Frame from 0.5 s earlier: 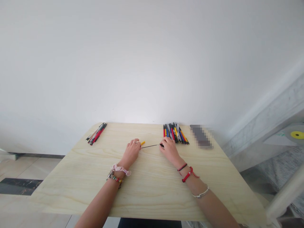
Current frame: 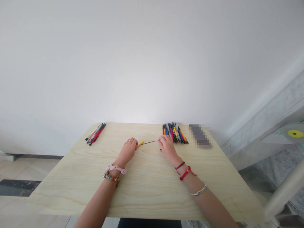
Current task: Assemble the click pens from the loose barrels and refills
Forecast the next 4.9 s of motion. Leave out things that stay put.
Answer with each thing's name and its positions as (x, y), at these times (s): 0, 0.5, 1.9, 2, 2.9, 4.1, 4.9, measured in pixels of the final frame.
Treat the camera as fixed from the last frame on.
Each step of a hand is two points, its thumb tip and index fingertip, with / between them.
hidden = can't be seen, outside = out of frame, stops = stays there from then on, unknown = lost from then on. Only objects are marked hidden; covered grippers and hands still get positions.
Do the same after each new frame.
yellow pen barrel: (140, 144) (143, 143) (138, 146) (138, 146) (139, 147) (141, 146) (147, 144)
black pen grip tip: (161, 149) (164, 153) (172, 136) (172, 136) (172, 136) (172, 138) (173, 140)
thin ink refill: (148, 142) (154, 146) (154, 142) (155, 141) (155, 142) (162, 141) (161, 141)
left hand: (137, 144)/(138, 145) (146, 147)/(148, 148) (143, 143)/(146, 144) (143, 144)/(146, 144) (144, 144)/(145, 145) (139, 146)/(138, 146) (145, 146)/(146, 145)
right hand: (159, 141)/(158, 142) (163, 144)/(162, 147) (171, 137)/(172, 136) (171, 137)/(172, 135) (171, 138)/(172, 136) (167, 139)/(169, 138) (166, 141)/(167, 139)

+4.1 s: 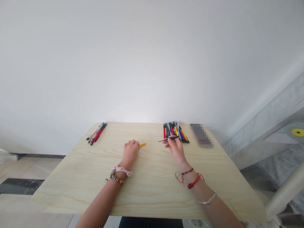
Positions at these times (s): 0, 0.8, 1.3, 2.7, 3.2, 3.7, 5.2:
yellow pen barrel: (142, 145) (148, 144) (152, 149) (151, 148) (151, 148) (151, 149) (148, 147)
black pen grip tip: (173, 137) (174, 139) (163, 145) (160, 148) (160, 148) (159, 149) (142, 135)
left hand: (140, 146)/(139, 146) (146, 145)/(147, 145) (150, 149)/(151, 149) (148, 147)/(150, 147) (148, 149)/(150, 148) (148, 150)/(150, 150) (148, 144)/(148, 146)
right hand: (168, 138)/(170, 137) (167, 140)/(168, 138) (158, 147)/(159, 145) (163, 144)/(165, 151) (161, 147)/(160, 149) (162, 145)/(164, 154) (152, 160)/(149, 155)

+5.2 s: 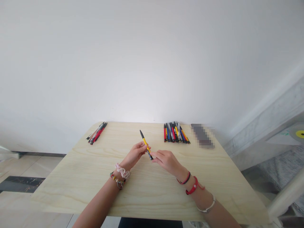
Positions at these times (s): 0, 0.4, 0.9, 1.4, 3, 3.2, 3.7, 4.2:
yellow pen barrel: (148, 148) (148, 148) (149, 150) (152, 145) (163, 134) stops
black pen grip tip: (142, 135) (141, 136) (143, 136) (148, 132) (162, 126) stops
red pen barrel: (98, 135) (98, 135) (98, 135) (98, 135) hidden (119, 134) (143, 149) (145, 149)
black pen grip tip: hidden hidden hidden hidden hidden (125, 127) (155, 148) (154, 148)
right hand: (152, 160)/(149, 156) (154, 159)/(150, 155) (153, 163)/(149, 155) (154, 158)/(150, 155) (160, 153)/(158, 154) (160, 153)/(158, 154) (165, 149)/(166, 152) (164, 150)/(165, 154)

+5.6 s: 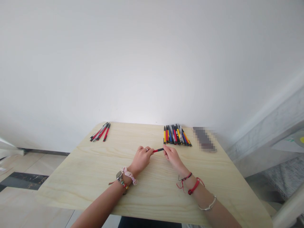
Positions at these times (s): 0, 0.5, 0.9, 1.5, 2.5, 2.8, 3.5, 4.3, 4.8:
red pen barrel: (154, 151) (148, 161) (147, 148) (149, 149) (152, 159) (154, 150) (152, 154) (152, 152) (150, 152)
left hand: (153, 151)/(154, 152) (152, 158)/(154, 162) (140, 149)/(142, 145) (145, 150)/(146, 145) (153, 157)/(153, 163) (151, 151)/(153, 151) (150, 155)/(150, 158) (148, 153)/(150, 157) (148, 152)/(149, 156)
right hand: (163, 144)/(164, 154) (162, 149)/(165, 159) (161, 150)/(159, 149) (162, 151)/(162, 150) (164, 146)/(168, 157) (166, 140)/(170, 150) (163, 146)/(165, 153) (164, 148)/(163, 148) (166, 146)/(166, 145)

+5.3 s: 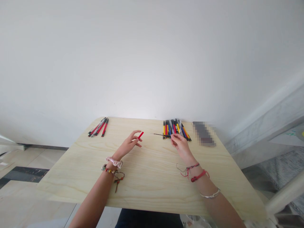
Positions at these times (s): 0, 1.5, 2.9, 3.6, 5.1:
black pen grip tip: (170, 136) (165, 138) (162, 139) (163, 136) hidden
thin ink refill: (160, 134) (148, 136) (146, 138) stops
left hand: (140, 138)/(142, 134) (140, 137)/(140, 139) (141, 139)/(143, 135) (140, 140)/(139, 137) (137, 141)/(137, 142)
right hand: (170, 136)/(171, 136) (166, 137)/(166, 138) (165, 137)/(165, 136) (164, 138)/(163, 136) (144, 142)/(148, 140)

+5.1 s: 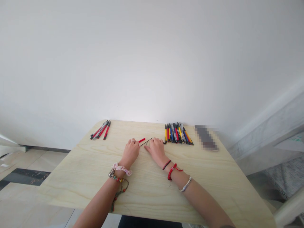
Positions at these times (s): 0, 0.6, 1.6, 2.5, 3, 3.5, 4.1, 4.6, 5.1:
thin ink refill: (146, 142) (146, 142) (148, 146) (151, 144) (152, 144) (155, 148) (148, 141) (148, 142) (149, 146)
small metal spring: hidden (155, 147) hidden (162, 143) (161, 143) (159, 147) hidden hidden hidden
left hand: (138, 145)/(139, 145) (135, 139)/(135, 141) (141, 145)/(142, 145) (144, 143)/(147, 143) (144, 143)/(146, 143) (147, 145)/(149, 146) (140, 141)/(143, 142) (140, 142)/(142, 142) (144, 145)/(145, 146)
right hand: (146, 145)/(150, 144) (160, 148)/(159, 147) (162, 146)/(161, 147) (166, 143)/(163, 144) (166, 143)/(163, 144) (162, 146)/(159, 148) (163, 143)/(161, 144) (165, 143)/(161, 141) (161, 146)/(157, 145)

